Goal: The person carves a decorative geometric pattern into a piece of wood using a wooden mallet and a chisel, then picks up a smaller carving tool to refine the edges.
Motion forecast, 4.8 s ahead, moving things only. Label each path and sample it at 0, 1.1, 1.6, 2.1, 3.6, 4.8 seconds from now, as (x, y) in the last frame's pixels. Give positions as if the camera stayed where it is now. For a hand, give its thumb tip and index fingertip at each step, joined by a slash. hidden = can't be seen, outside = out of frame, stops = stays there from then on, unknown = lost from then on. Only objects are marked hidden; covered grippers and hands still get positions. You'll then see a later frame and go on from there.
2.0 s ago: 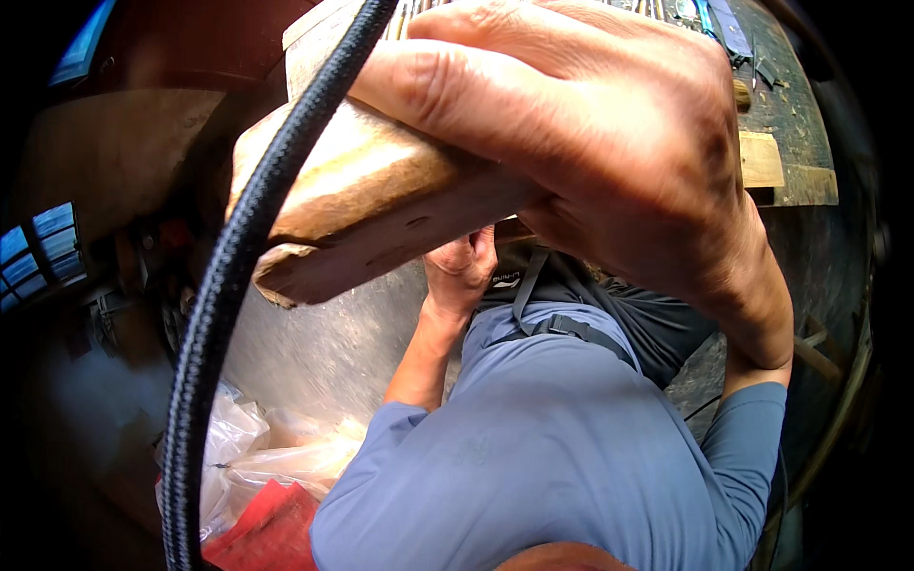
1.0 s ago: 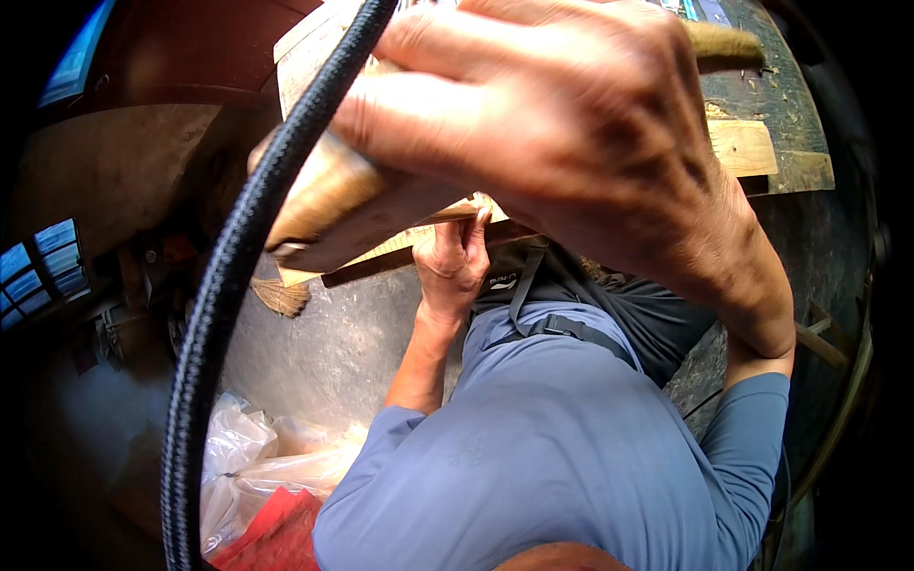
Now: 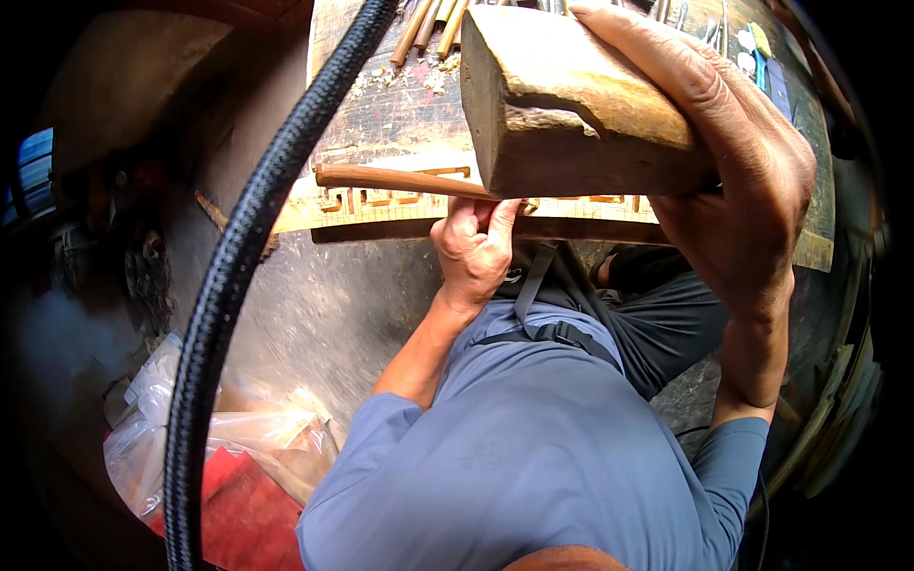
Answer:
wooden mallet: (614, 121) (581, 131) (566, 144) (593, 104) (577, 104) (672, 94)
long wooden-handled chisel: (428, 183) (408, 200) (458, 196) (514, 195) (517, 182) (513, 166)
left hand: (505, 197)/(498, 189) (507, 203)/(499, 192) (512, 200)/(507, 187) (535, 198)/(525, 182) (533, 190)/(522, 171) (538, 192)/(524, 182)
right hand: (621, 124)/(599, 23) (587, 139)/(534, 22) (555, 130)/(474, 9) (616, 109)/outside (583, 90)/(509, 11) (665, 75)/outside

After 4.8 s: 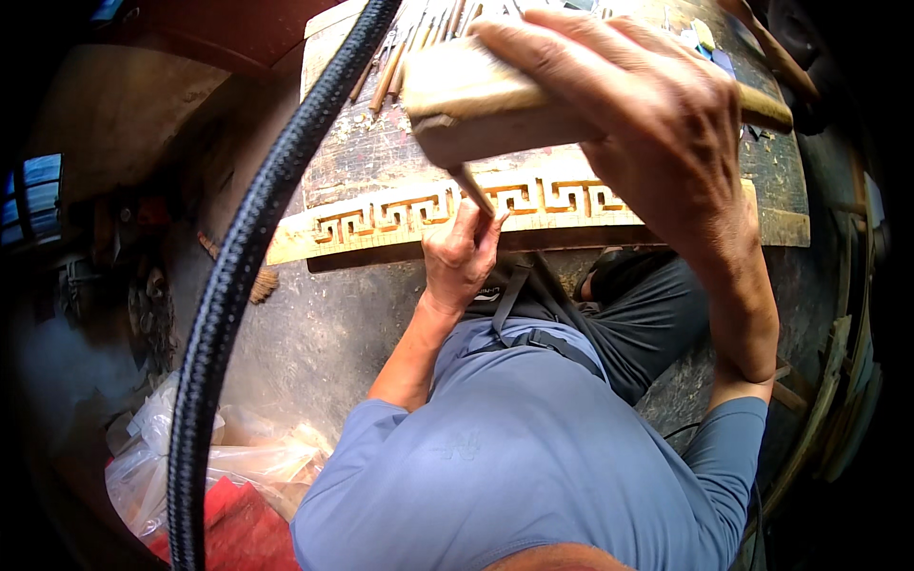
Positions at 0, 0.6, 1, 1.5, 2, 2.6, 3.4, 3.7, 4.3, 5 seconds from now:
wooden mallet: (557, 100) (560, 115) (540, 94) (540, 109) (606, 130) (704, 208) (700, 207) (700, 208) (710, 206) (741, 158)
long wooden-handled chisel: (474, 191) (434, 196) (477, 190) (491, 189) (480, 273) (397, 195) (465, 197) (472, 197) (593, 153) (579, 190)
wooden plank with carved geometric pattern: (521, 201) (521, 201) (521, 201) (521, 201) (521, 201) (531, 228) (533, 225) (537, 222) (512, 220) (524, 208)
left hand: (498, 212)/(484, 204) (490, 212)/(472, 203) (497, 210)/(484, 200) (504, 209)/(492, 206) (494, 229)/(489, 220) (449, 198)/(429, 187) (539, 209)/(531, 193) (548, 213)/(541, 199) (554, 206)/(543, 171) (517, 217)/(517, 184)
right hand: (558, 87)/(501, 27) (548, 95)/(522, 31) (535, 90)/(510, 23) (531, 92)/(473, 30) (612, 122)/(567, 72) (707, 222)/(713, 178) (696, 225)/(707, 181) (698, 225)/(708, 181) (716, 220)/(720, 183) (750, 178)/(746, 140)

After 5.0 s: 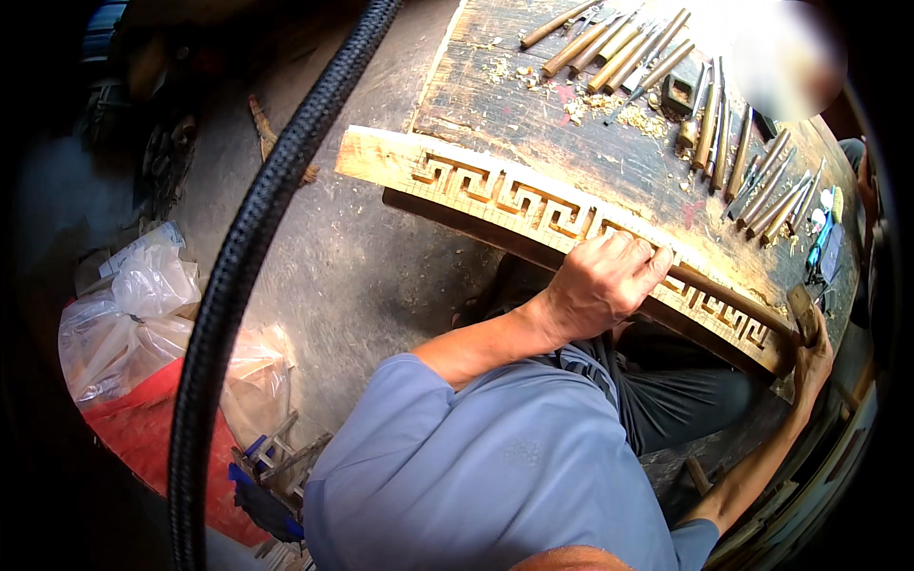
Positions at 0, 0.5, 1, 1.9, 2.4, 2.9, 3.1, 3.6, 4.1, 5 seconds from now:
long wooden-handled chisel: (707, 287) (617, 202) (601, 167) (612, 142) stops
wooden plank with carved geometric pattern: (607, 233) (594, 251) (638, 266) (640, 269) (618, 250) (675, 269) (680, 272) (664, 297) (680, 309) (685, 311)
left hand: (645, 275)/(666, 248) (556, 188)/(588, 164) (549, 146)/(554, 145) (427, 101)/(423, 77) (326, 115)/(335, 131) (358, 119)/(376, 108) (418, 138)/(430, 124) (474, 211)/(458, 163) (495, 244)/(517, 191) (523, 265)/(538, 196)
right hand: (801, 336)/(817, 306) (807, 334)/(810, 301) (806, 330)/(808, 302) (806, 338)/(826, 326) (796, 339)/(786, 359) (821, 385)/(812, 385) (821, 396)/(818, 394) (788, 411)/(783, 408) (802, 412)/(788, 406) (794, 393)/(780, 399)

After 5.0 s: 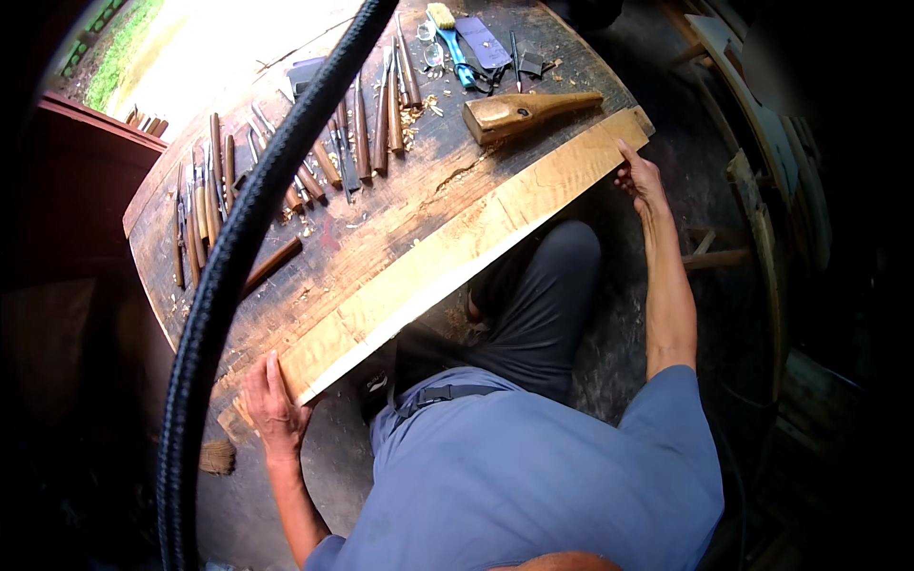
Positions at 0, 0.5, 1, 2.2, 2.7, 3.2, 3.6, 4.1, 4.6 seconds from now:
wooden plank with carved geometric pattern: (464, 250) (439, 236) (421, 281) (395, 288) (380, 290) (384, 288) (387, 292) (382, 293) (363, 299)
left hand: (318, 392)/(268, 358) (273, 374)/(255, 348) (285, 378)/(259, 381) (384, 353)/(368, 349) (352, 326)/(343, 313) (351, 323)/(345, 326) (337, 399)/(334, 401) (395, 370)/(382, 376) (312, 366)/(303, 372)
right hand: (619, 141)/(620, 162) (624, 106)/(614, 100) (609, 161)/(598, 141) (484, 175)/(477, 167) (404, 209)/(397, 204) (401, 216)/(395, 211) (408, 221)/(403, 217) (400, 238)/(392, 233) (357, 265)/(346, 262)

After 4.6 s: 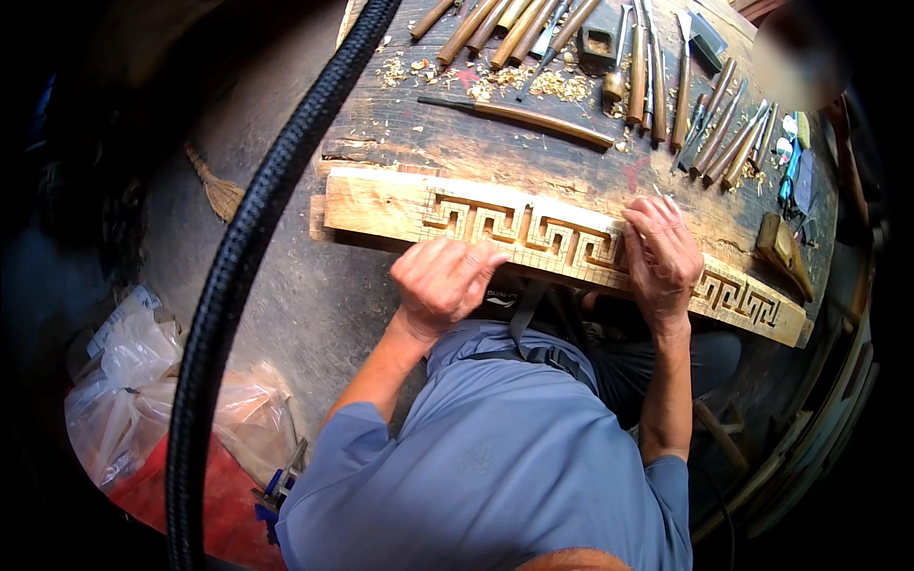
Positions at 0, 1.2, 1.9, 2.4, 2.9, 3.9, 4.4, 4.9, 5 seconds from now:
long wooden-handled chisel: (518, 117) (518, 117) (561, 137) (571, 334) (595, 372) (590, 285) (587, 299) (624, 324) (662, 314)
wooden plank with carved geometric pattern: (593, 243) (602, 250) (620, 256) stops
left hand: (502, 255)/(489, 251) (454, 206)/(432, 178) (458, 220)/(438, 202) (553, 310)/(561, 292) (567, 345)/(584, 321) (554, 282)/(564, 255) (549, 286)/(565, 268) (519, 289)/(527, 272) (495, 268)/(497, 254)
right hand: (631, 222)/(632, 212) (613, 185)/(618, 159) (633, 209)/(639, 190) (616, 427)/(627, 397) (565, 392)/(598, 359) (630, 285)/(600, 279) (617, 312)/(595, 289) (701, 346)/(651, 322) (748, 342)/(696, 313)

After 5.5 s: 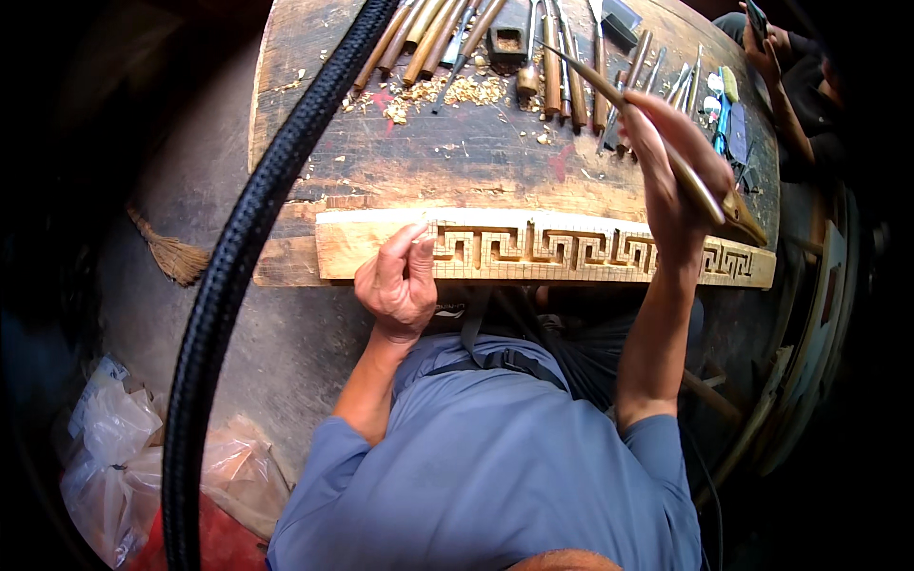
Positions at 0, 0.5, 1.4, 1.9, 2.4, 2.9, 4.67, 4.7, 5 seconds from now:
long wooden-handled chisel: (643, 126) (594, 94) (688, 265) (648, 294) (687, 289) (696, 199) (634, 110) (630, 109) (716, 94)
wooden plank with carved geometric pattern: (564, 248) (564, 248) (564, 248) (564, 248) (564, 248) (578, 245) (597, 261) stops
left hand: (423, 235)/(415, 221) (417, 231)/(408, 219) (421, 229)/(416, 215) (526, 280)/(529, 268) (522, 271)/(522, 263) (530, 253)/(535, 228) (545, 300)/(533, 229) (548, 299)/(534, 229) (556, 299)/(542, 227)
right hand: (632, 115)/(631, 90) (602, 71)/(572, 62) (692, 285)/(700, 261) (639, 332)/(652, 301) (679, 313)/(695, 290) (685, 190)/(700, 173) (645, 108)/(639, 95) (643, 109)/(636, 97) (696, 76)/(696, 67)

